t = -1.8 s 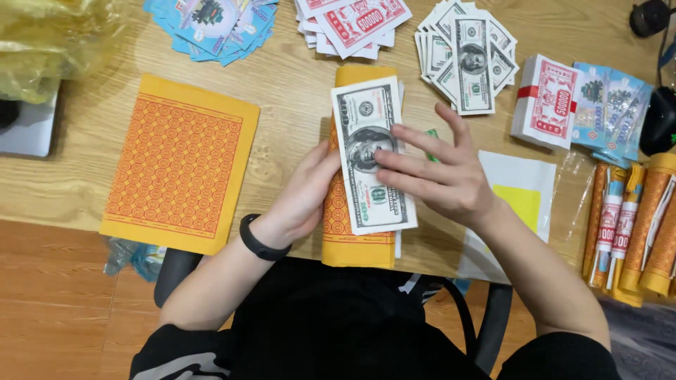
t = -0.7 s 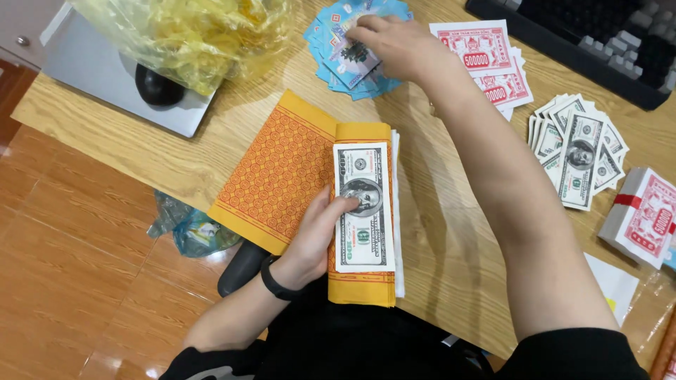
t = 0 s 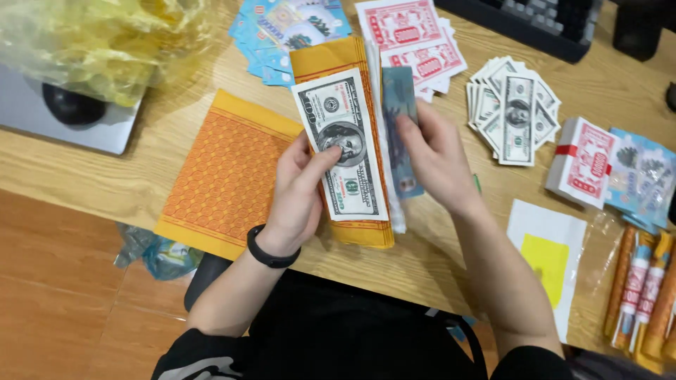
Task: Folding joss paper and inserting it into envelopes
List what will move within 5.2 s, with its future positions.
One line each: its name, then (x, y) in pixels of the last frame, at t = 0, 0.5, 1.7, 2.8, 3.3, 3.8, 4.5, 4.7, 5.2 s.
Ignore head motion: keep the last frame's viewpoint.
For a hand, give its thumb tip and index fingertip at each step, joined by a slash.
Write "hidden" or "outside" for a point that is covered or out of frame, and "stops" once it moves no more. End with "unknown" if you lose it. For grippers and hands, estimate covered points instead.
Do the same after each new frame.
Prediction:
folded orange joss paper stack: (343, 142) (392, 184) (358, 168) (364, 164) (418, 190) (453, 216) (465, 240) (467, 241) (472, 247)
imitation hundred-dollar note: (340, 146) (386, 185) (349, 166) (355, 165) (418, 185) (456, 213) (473, 240) (474, 240) (478, 245)
red and white joss banknote: (423, 63) (423, 63) (406, 53) (441, 118) (494, 172) (488, 221) (502, 251) (512, 255) (504, 258)
left hand: (337, 149)/(336, 128) (385, 183)/(387, 165) (346, 165)/(349, 149) (354, 162)/(357, 148) (418, 179)/(412, 158) (451, 204)/(454, 174) (464, 232)/(479, 202) (473, 232)/(480, 203) (488, 236)/(477, 206)
right hand: (403, 118)/(389, 110) (435, 171)/(410, 144) (436, 72)/(416, 47) (481, 123)/(458, 116) (523, 189)/(522, 195) (520, 260)/(505, 239) (537, 254)/(532, 221) (548, 258)/(539, 223) (541, 261)/(537, 221)

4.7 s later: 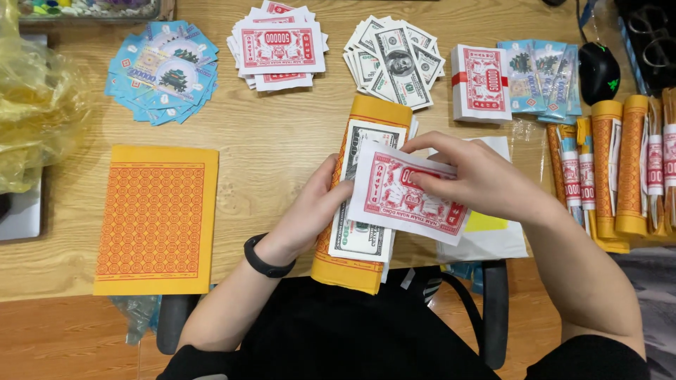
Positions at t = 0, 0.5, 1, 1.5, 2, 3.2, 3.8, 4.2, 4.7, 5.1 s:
folded orange joss paper stack: (360, 194) (365, 198) (359, 188) (367, 198) (386, 198) (407, 257) (419, 199) (411, 203) (394, 206) (397, 209)
imitation hundred-dollar note: (365, 191) (369, 194) (360, 191) (363, 205) (388, 204) (399, 249) hidden hidden hidden hidden
blue joss banknote: hidden hidden hidden hidden hidden hidden (432, 194) (420, 201) (400, 203) (401, 207)
red and white joss banknote: (412, 192) (409, 198) (381, 194) (376, 209) (371, 229) (403, 266) (420, 189) (409, 193) (394, 194) (397, 200)
left hand: (357, 184)/(362, 156) (366, 183)/(362, 160) (356, 184)/(350, 160) (360, 202)/(351, 165) (375, 219)/(356, 193) (375, 256)/(384, 246) (39, 84)/(52, 77) (36, 96)/(49, 89) (156, 85)/(167, 68) (345, 198)/(351, 178)
right hand: (416, 181)/(398, 153) (415, 186)/(401, 152) (398, 179)/(400, 161) (379, 203)/(388, 192) (375, 212)/(386, 193) (409, 242)/(389, 252) (428, 194)/(416, 197) (417, 192)/(405, 194) (403, 193)/(385, 184) (412, 191)/(398, 176)

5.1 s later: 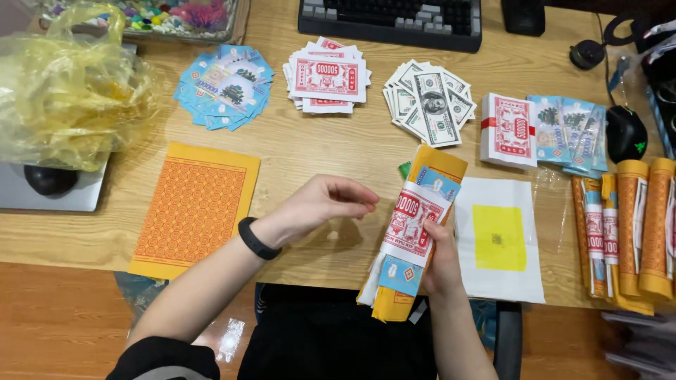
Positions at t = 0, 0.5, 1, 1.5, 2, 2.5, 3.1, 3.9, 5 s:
folded orange joss paper stack: (414, 232) (410, 232) (411, 229) (415, 227) (423, 224) (405, 268) (399, 292) (395, 314) (359, 208)
blue joss banknote: (418, 231) (412, 232) (411, 229) (411, 231) (415, 229) (413, 259) (411, 309) (407, 340) hidden
red and white joss banknote: (415, 224) (409, 224) (409, 223) (408, 226) (412, 226) (405, 266) (396, 295) (392, 318) (380, 212)
left hand: (368, 212)/(376, 195) (379, 220)/(386, 199) (359, 207)/(380, 181) (376, 215)/(366, 210) (402, 229)/(388, 190) (407, 256)/(436, 197) (396, 284)/(452, 236) (398, 309)/(449, 257) (348, 204)/(381, 194)
right hand: (430, 217)/(418, 202) (424, 221)/(413, 213) (425, 219)/(418, 209) (423, 225)/(425, 205) (419, 229)/(430, 207) (427, 268)/(420, 251) (420, 291)/(409, 278) (414, 303)/(416, 304) (493, 289)/(497, 267)

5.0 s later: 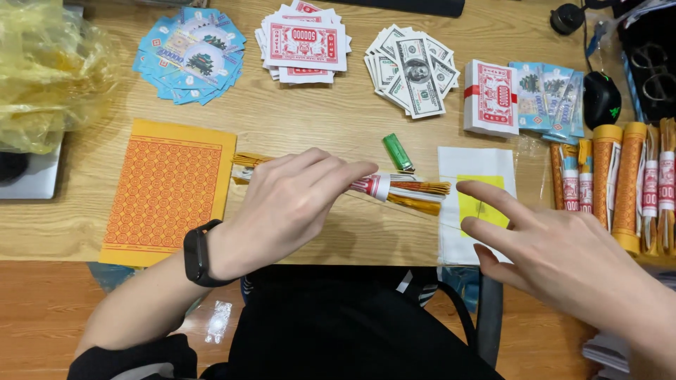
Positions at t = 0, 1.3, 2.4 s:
folded orange joss paper stack: (343, 182) (409, 171) (432, 172)
blue joss banknote: hidden (412, 173) (424, 182)
red and white joss banknote: (365, 185) (406, 171) (415, 182)
left hand: (332, 178)/(366, 166) (388, 182)/(380, 143) (388, 214)/(386, 208)
right hand: (478, 257)/(482, 236) (427, 165)/(428, 138) (449, 163)/(453, 136)

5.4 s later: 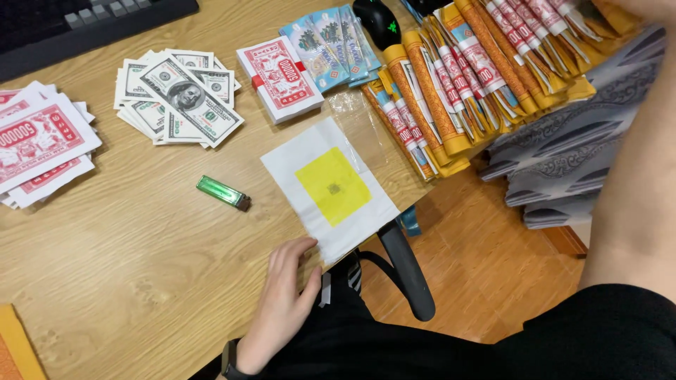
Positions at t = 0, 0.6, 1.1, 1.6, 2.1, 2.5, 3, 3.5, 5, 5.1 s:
orange patterned joss paper stack: (11, 354) (11, 354) (11, 354) (37, 377) (123, 321) (196, 272) (208, 270) (198, 264) stops
white joss paper with yellow square: (332, 188) (332, 188) (332, 188) (332, 188) (324, 210) (309, 220) (323, 213) (321, 218) (157, 291) (162, 288)
left hand: (318, 269)/(315, 243) (319, 274)/(315, 250) (94, 339)/(90, 319) outside (61, 351)/(55, 327) (111, 294)/(125, 282) (136, 293)/(138, 276) (127, 283)/(143, 270) (84, 281)/(128, 253) (134, 278)/(142, 259)

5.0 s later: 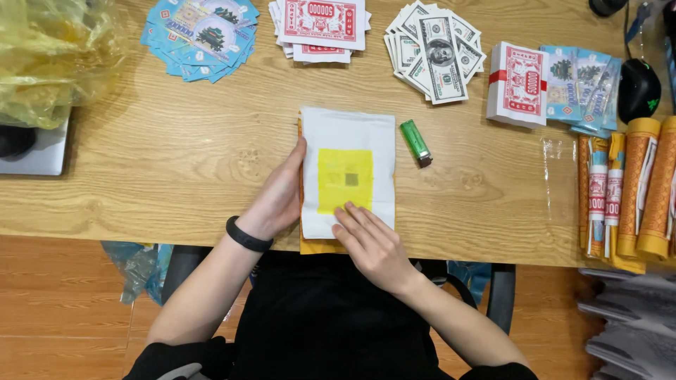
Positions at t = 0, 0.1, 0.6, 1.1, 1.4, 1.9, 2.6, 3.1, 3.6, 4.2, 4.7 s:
orange patterned joss paper stack: (344, 185) (345, 186) (383, 190) (387, 152) (389, 213) (418, 241) (334, 153) (336, 156) (352, 174) (377, 188) (372, 183)
white joss paper with yellow square: (348, 177) (348, 178) (364, 219) (389, 163) (394, 245) (450, 250) (364, 155) (368, 157) hidden hidden hidden
imitation hundred-dollar note: (441, 57) (441, 57) (441, 57) (441, 57) (441, 57) (441, 57) (436, 46) (442, 28) (376, 188) (378, 183) (369, 180)
left hand: (309, 136)/(328, 138) (331, 157)/(331, 149) (354, 205)/(388, 192) (350, 171)/(349, 148) (329, 210)/(345, 200) (415, 216)/(429, 212) (331, 146)/(341, 140) (338, 142)/(348, 139) (369, 151)/(374, 142) (361, 146)/(379, 154) (369, 162)/(374, 148)
right hand: (336, 235)/(332, 228) (334, 236)/(331, 230) (402, 212)/(387, 191) (427, 168)/(431, 133) (456, 207)/(439, 201) (451, 185)/(432, 184) (421, 68)/(436, 41) (459, 33)/(439, 18) (395, 182)/(390, 190) (413, 194)/(395, 190) (398, 193)/(383, 187)

